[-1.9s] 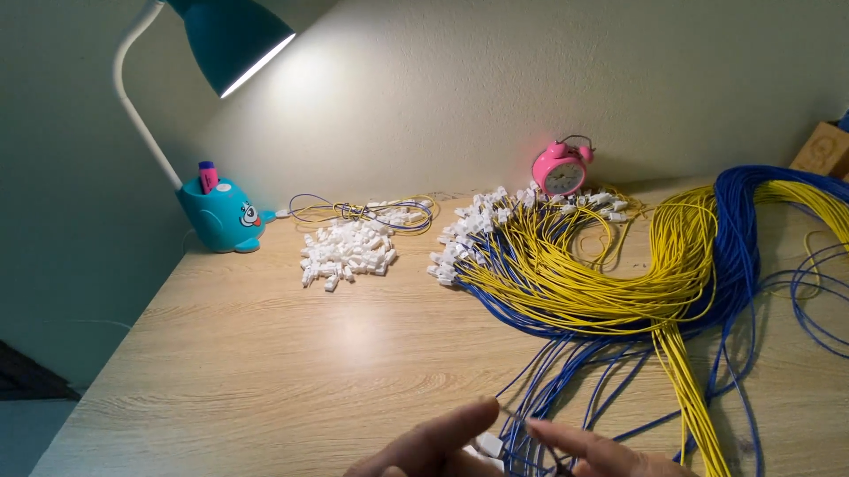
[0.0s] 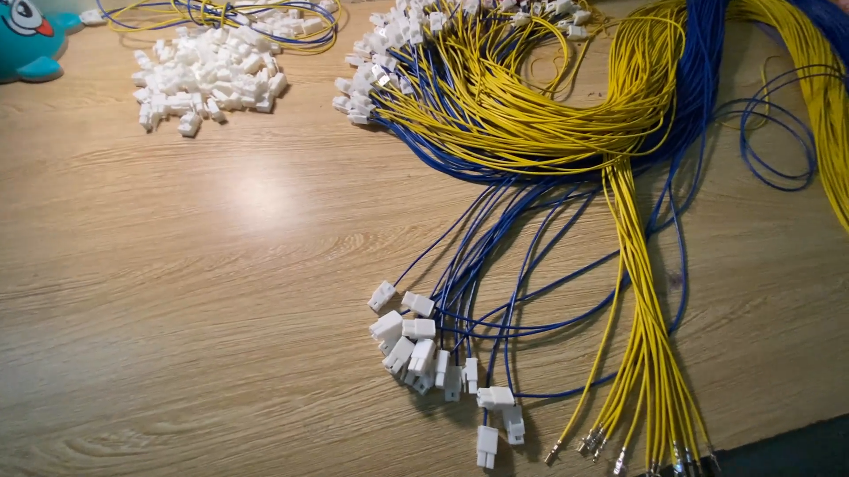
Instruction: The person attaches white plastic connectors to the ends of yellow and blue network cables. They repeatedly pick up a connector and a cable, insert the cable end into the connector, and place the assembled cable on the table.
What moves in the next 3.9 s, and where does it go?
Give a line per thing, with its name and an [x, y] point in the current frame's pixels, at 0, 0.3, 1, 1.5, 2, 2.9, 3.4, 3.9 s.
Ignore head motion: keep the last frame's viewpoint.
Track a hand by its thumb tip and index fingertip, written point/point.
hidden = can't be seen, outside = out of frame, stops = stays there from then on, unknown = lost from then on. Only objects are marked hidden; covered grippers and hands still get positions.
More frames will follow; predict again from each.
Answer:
bunch of yellow wires with metal tips: [650, 358] [650, 358] [650, 358] [648, 339] [654, 329] [666, 355] [798, 317] [415, 155]
bunch of blue wires with white connectors: [462, 298] [462, 298] [462, 298] [462, 298] [462, 298] [462, 298] [485, 261] [398, 213]
right hand: [562, 455]/[562, 436] outside/[672, 446] [710, 289]/[674, 253] [643, 298]/[622, 295] [645, 273]/[631, 282] [661, 319]/[633, 321] [693, 274]/[685, 257] [411, 177]/[396, 159]

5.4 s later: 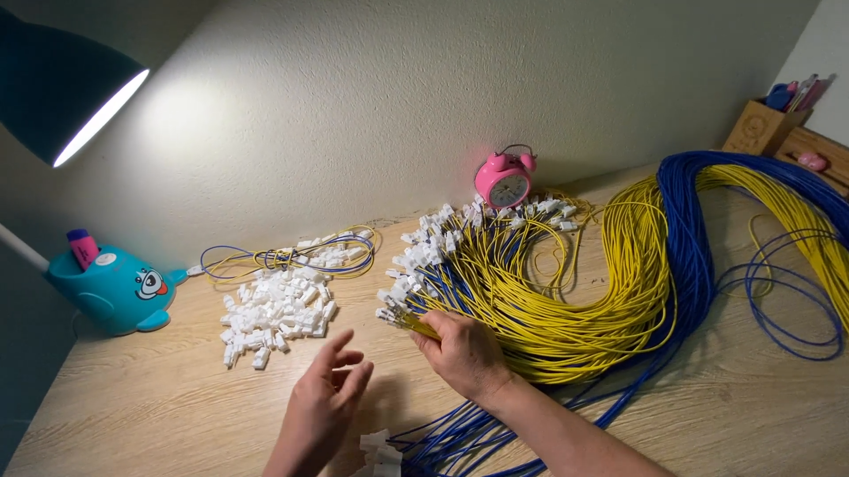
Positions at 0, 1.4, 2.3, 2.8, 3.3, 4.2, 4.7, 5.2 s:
bunch of yellow wires with metal tips: [422, 326] [408, 352] [406, 354] [404, 355] [403, 355] [415, 340] stops
left hand: [372, 371]/[358, 340] [380, 360]/[386, 356] [381, 361]/[386, 353] [380, 363]/[386, 356] [381, 362]/[385, 358] [383, 359]/[390, 349] stops
right hand: [412, 335]/[429, 338] [399, 361]/[403, 352] [394, 365]/[395, 352] [394, 367]/[396, 356] [396, 367]/[398, 359] [398, 359]/[407, 368] [400, 361]/[415, 373] [396, 357]/[406, 362]

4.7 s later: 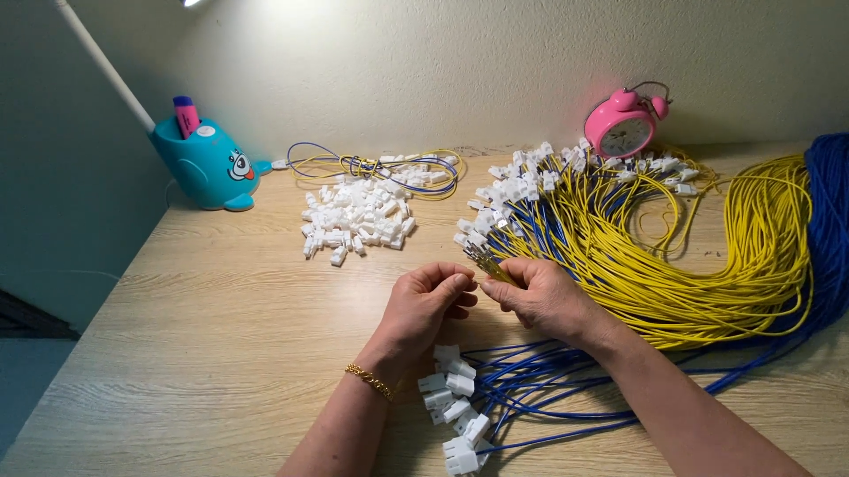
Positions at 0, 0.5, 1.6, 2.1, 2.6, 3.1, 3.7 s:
bunch of yellow wires with metal tips: [497, 270] [504, 266] [512, 254] stops
single blue wire with white connector: hidden hidden hidden [463, 355] [455, 348] [453, 325] [449, 303]
left hand: [467, 276]/[472, 274] [466, 273]/[470, 271] [498, 426]/[495, 400] [455, 353]/[446, 329] [471, 343]/[444, 336] [458, 329]/[454, 315] [452, 310]/[457, 296]
right hand: [483, 283]/[496, 299] [481, 277]/[488, 285] [493, 269]/[497, 278] [492, 270]/[498, 281] [490, 268]/[502, 283] [492, 262]/[501, 275] [487, 270]/[500, 284]

